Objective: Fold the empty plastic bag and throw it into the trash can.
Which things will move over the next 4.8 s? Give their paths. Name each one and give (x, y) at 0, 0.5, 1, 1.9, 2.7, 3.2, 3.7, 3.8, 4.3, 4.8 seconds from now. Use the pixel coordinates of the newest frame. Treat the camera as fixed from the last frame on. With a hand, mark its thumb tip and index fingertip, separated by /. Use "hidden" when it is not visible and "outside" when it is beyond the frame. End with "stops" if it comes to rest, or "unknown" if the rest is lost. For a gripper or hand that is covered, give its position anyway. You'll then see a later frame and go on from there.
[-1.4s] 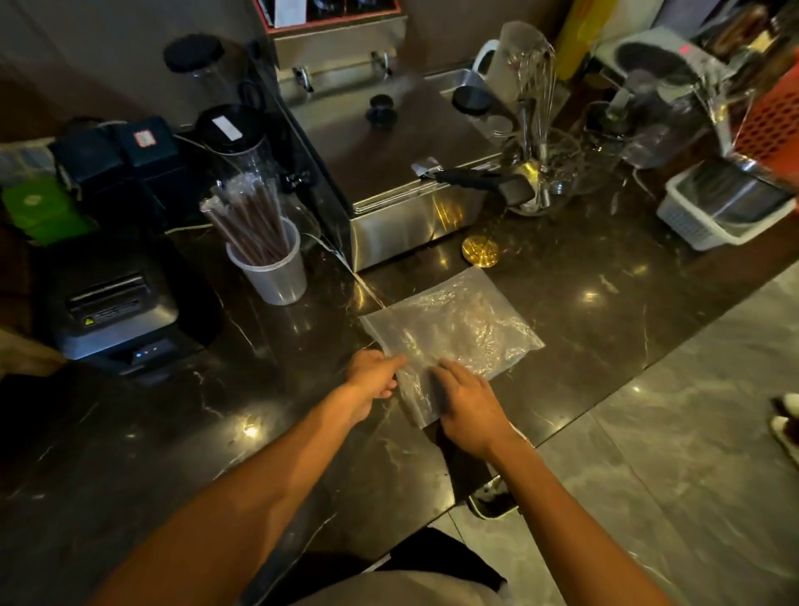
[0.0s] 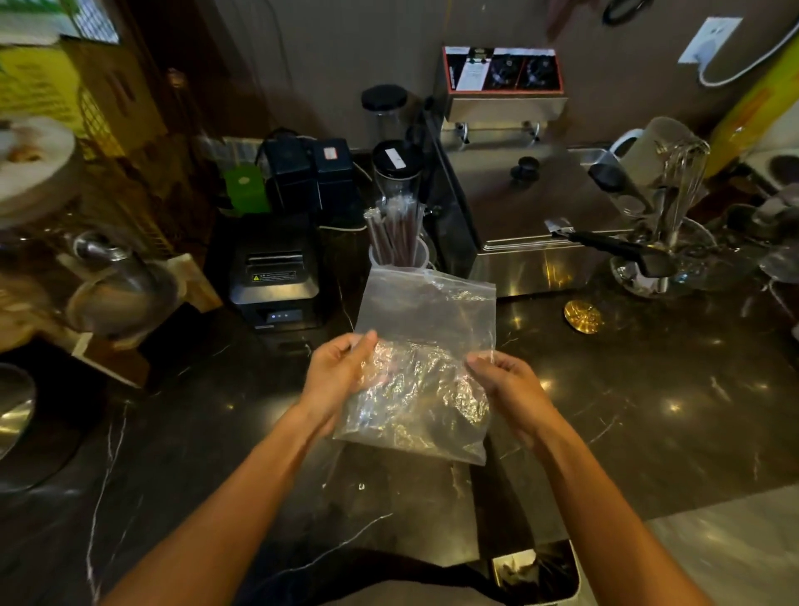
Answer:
clear plastic zip bag: (422, 365) (431, 341) (431, 365) (430, 368) (431, 375) (447, 367) (447, 395) (448, 389) stops
left hand: (377, 337)/(382, 353) (371, 346)/(366, 323) (382, 379)/(380, 332) (387, 341)/(386, 321) (409, 368)/(412, 348) (411, 363)/(426, 342) (406, 363)/(425, 368) (405, 360)/(428, 363) (425, 379)/(434, 370) (424, 394)/(432, 368)
right hand: (467, 361)/(462, 373) (483, 352)/(496, 316) (488, 370)/(485, 339) (476, 369)/(469, 376) (463, 375)/(455, 376) (481, 378)/(470, 359) (508, 366)/(477, 370) (498, 372)/(471, 378) (486, 396)/(477, 390) (473, 409)/(471, 389)

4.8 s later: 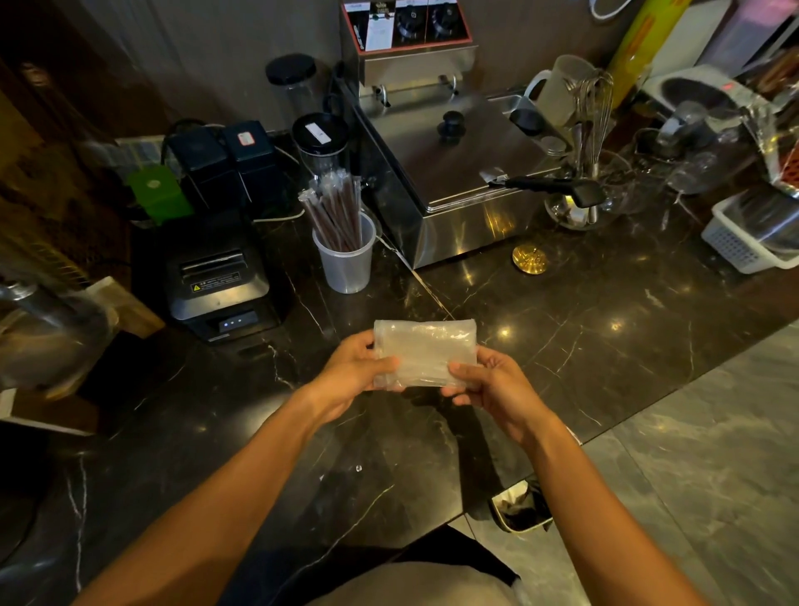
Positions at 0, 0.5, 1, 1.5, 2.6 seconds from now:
clear plastic zip bag: (424, 352) (458, 363) (602, 443) (668, 517) (536, 488)
left hand: (401, 365)/(402, 338) (434, 376)/(433, 353) (564, 448)/(566, 422) (639, 517)/(629, 506) (528, 494)/(511, 472)
right hand: (450, 368)/(443, 349) (494, 380)/(489, 371) (642, 489)/(643, 483) (709, 562)/(709, 557) (556, 506)/(557, 505)

